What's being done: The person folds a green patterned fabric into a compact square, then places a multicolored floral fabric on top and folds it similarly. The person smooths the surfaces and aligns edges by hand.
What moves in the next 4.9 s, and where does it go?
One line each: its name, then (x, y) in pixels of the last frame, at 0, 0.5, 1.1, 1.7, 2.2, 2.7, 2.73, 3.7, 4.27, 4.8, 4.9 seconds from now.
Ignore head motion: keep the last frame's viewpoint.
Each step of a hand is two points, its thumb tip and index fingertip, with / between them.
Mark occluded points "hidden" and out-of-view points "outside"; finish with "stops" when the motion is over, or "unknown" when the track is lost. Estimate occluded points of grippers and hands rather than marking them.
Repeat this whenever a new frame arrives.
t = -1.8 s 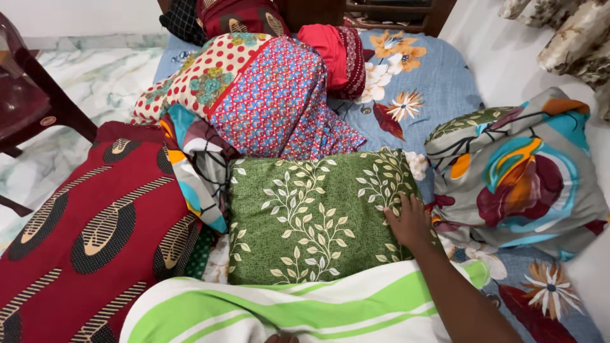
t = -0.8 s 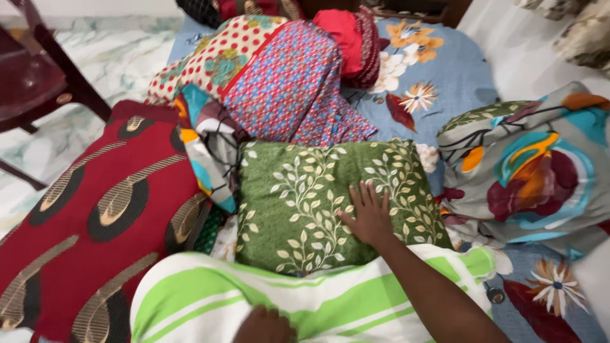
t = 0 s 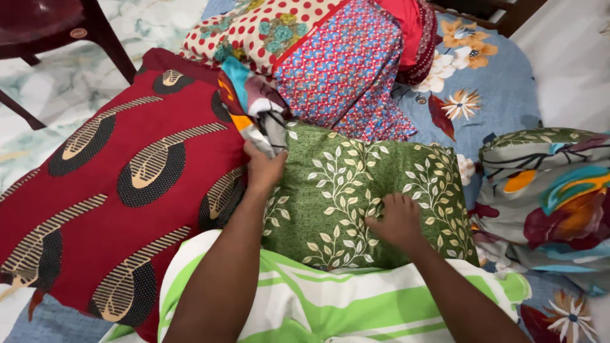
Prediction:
gray multicolored floral pillowcase: (253, 107) (257, 132) (266, 125) (322, 174) (368, 191) (393, 223) (394, 223) (369, 242) (426, 199) (394, 167) (393, 180)
left hand: (284, 152)/(250, 141) (295, 172)/(287, 158) (306, 153)/(300, 149) (328, 176)/(330, 142) (316, 163)/(318, 160) (304, 172)/(304, 162) (303, 169)/(304, 160) (347, 260)/(360, 217) (291, 187)/(302, 174) (306, 187)/(314, 183) (340, 219)/(341, 213)
right hand: (371, 221)/(387, 206) (347, 223)/(360, 197) (322, 218)/(341, 180) (360, 198)/(347, 193) (432, 197)/(422, 193) (520, 219)/(509, 215) (525, 219)/(513, 217) (405, 221)/(403, 216) outside (539, 147)/(545, 142) (501, 163)/(528, 158)

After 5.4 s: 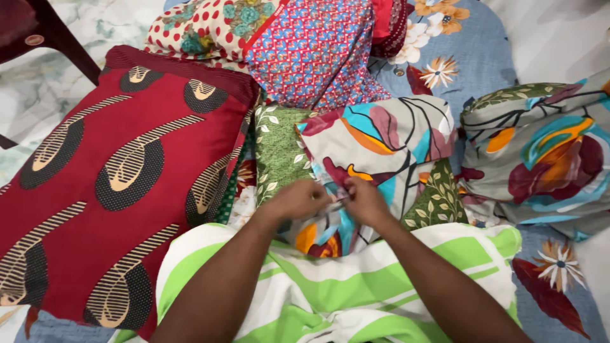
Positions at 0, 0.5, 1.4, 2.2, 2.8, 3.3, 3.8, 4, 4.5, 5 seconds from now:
green leaf-patterned pillow: (281, 157) (281, 157) (281, 157) (281, 157) (281, 157) (281, 157) (281, 157) (281, 157) (325, 160) (326, 171)
gray multicolored floral pillowcase: (367, 162) (354, 169) (335, 171) (292, 166) (84, 55) (214, 114) (223, 119) (225, 112) (222, 109) (221, 117)
left hand: (330, 203)/(323, 203) (308, 177)/(283, 151) (264, 147)/(260, 149) (195, 125)/(193, 117) outside (237, 182)/(232, 192) (272, 189)/(258, 199) (265, 169)/(256, 163) (257, 150)/(241, 145) (239, 139)/(236, 131)
right hand: (343, 196)/(348, 184) (348, 195)/(357, 189) (411, 147)/(420, 136) (358, 134)/(355, 139) outside (311, 99)/(314, 102) (301, 139)/(314, 107) (312, 140)/(327, 113) (308, 131)/(321, 130) (320, 169)/(328, 160)

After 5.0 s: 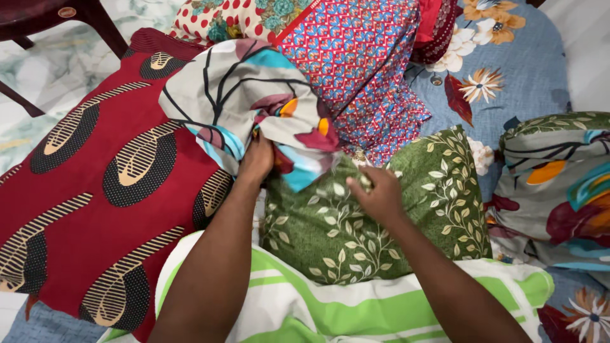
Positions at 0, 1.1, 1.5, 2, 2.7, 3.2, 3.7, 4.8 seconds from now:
green leaf-patterned pillow: (372, 214) (368, 213) (369, 210) (366, 210) (371, 203) (401, 167) (389, 170) (387, 207)
gray multicolored floral pillowcase: (250, 110) (235, 106) (246, 104) (240, 102) (239, 120) (256, 122) (244, 107) (260, 125)
left hand: (266, 136)/(264, 126) (255, 116)/(276, 120) (283, 129)/(293, 134) (288, 130)/(283, 141) (286, 213)/(262, 218) (309, 197)/(292, 191) (288, 138)/(279, 116) (312, 223)/(310, 220)
right hand: (350, 183)/(359, 173) (327, 221)/(330, 180) (322, 161)/(336, 137) (332, 147)/(346, 137) (328, 136)/(325, 147) (426, 91)/(420, 103) (362, 124)/(380, 89) (320, 127)/(318, 117)

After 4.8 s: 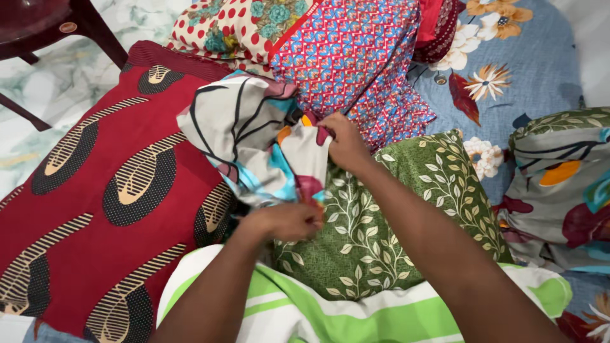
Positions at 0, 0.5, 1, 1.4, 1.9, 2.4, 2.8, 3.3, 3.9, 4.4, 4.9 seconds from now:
green leaf-patterned pillow: (389, 217) (389, 217) (396, 225) (408, 206) (416, 202) (426, 208) (428, 202) (432, 202) (443, 198) (447, 202) (406, 189)
gray multicolored floral pillowcase: (257, 138) (269, 159) (282, 163) (314, 154) (317, 145) (321, 152) (327, 151) (333, 145) (331, 146) (331, 139) (281, 140)
left hand: (313, 235)/(312, 232) (317, 282)/(299, 285) (305, 253)/(290, 266) (307, 246)/(304, 212) (303, 221)/(299, 202) (305, 231)/(297, 215) (324, 227)/(308, 222) (331, 211)/(322, 200) (368, 194)/(354, 197) (412, 199)/(404, 195) (383, 196)/(361, 199)
right hand: (319, 136)/(316, 127) (340, 177)/(343, 163) (359, 187)/(361, 157) (392, 173)/(404, 145) (345, 269)/(337, 219) (324, 241)/(316, 207) (331, 229)/(327, 202) (338, 204)/(345, 175) (352, 190)/(357, 158) (362, 169)/(375, 141) (316, 203)/(316, 185)

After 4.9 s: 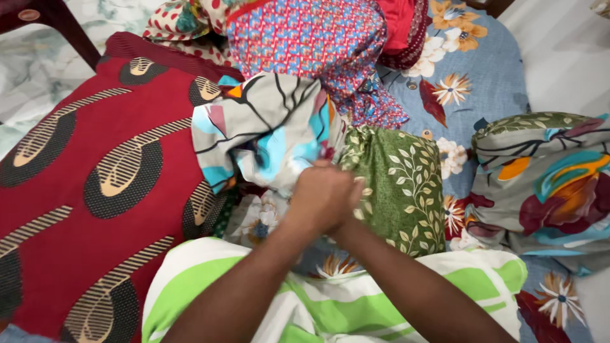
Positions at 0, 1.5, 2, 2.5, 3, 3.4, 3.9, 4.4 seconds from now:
green leaf-patterned pillow: (386, 186) (369, 210) (422, 206) (433, 190) (402, 200) (378, 228) (379, 228) (372, 229)
gray multicolored floral pillowcase: (269, 131) (253, 153) (294, 132) (388, 77) (404, 63) (365, 91) (372, 83) (361, 92)
left hand: (366, 188)/(345, 192) (336, 153)/(333, 146) (393, 190)/(396, 177) (344, 139)/(326, 133) (319, 130)/(312, 121) (350, 169)/(351, 143) (349, 161)/(353, 138) (331, 148)/(329, 145)
right hand: (300, 199)/(300, 181) (330, 204)/(345, 180) (383, 165)/(390, 166) (488, 127)/(507, 134) (504, 113)/(488, 108) (382, 142)/(396, 134) (366, 136)/(370, 134) (346, 191)/(381, 140)

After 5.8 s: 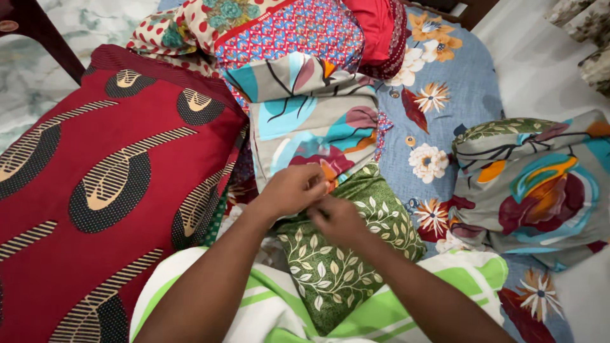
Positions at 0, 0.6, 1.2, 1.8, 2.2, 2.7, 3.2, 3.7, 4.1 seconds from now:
green leaf-patterned pillow: (343, 233) (332, 245) (335, 252) (329, 250) (330, 254) (319, 241) (342, 232) stops
gray multicolored floral pillowcase: (310, 119) (303, 125) (293, 135) (297, 135) (295, 136) (290, 138) (343, 129) (350, 134) (349, 136)
left hand: (327, 188)/(322, 184) (335, 202)/(338, 175) (347, 195)/(346, 190) (341, 218)/(335, 218) (341, 226)/(335, 225) (275, 201)/(230, 174) (275, 179)/(269, 151) (292, 198)/(282, 185) (279, 201)/(275, 200)
right hand: (315, 214)/(315, 209) (352, 192)/(354, 177) (338, 209)/(347, 197) (349, 197)/(360, 180) (348, 189)/(359, 169) (368, 181)/(360, 175) (417, 201)/(417, 194) (397, 196)/(401, 188) (398, 191)/(393, 185)

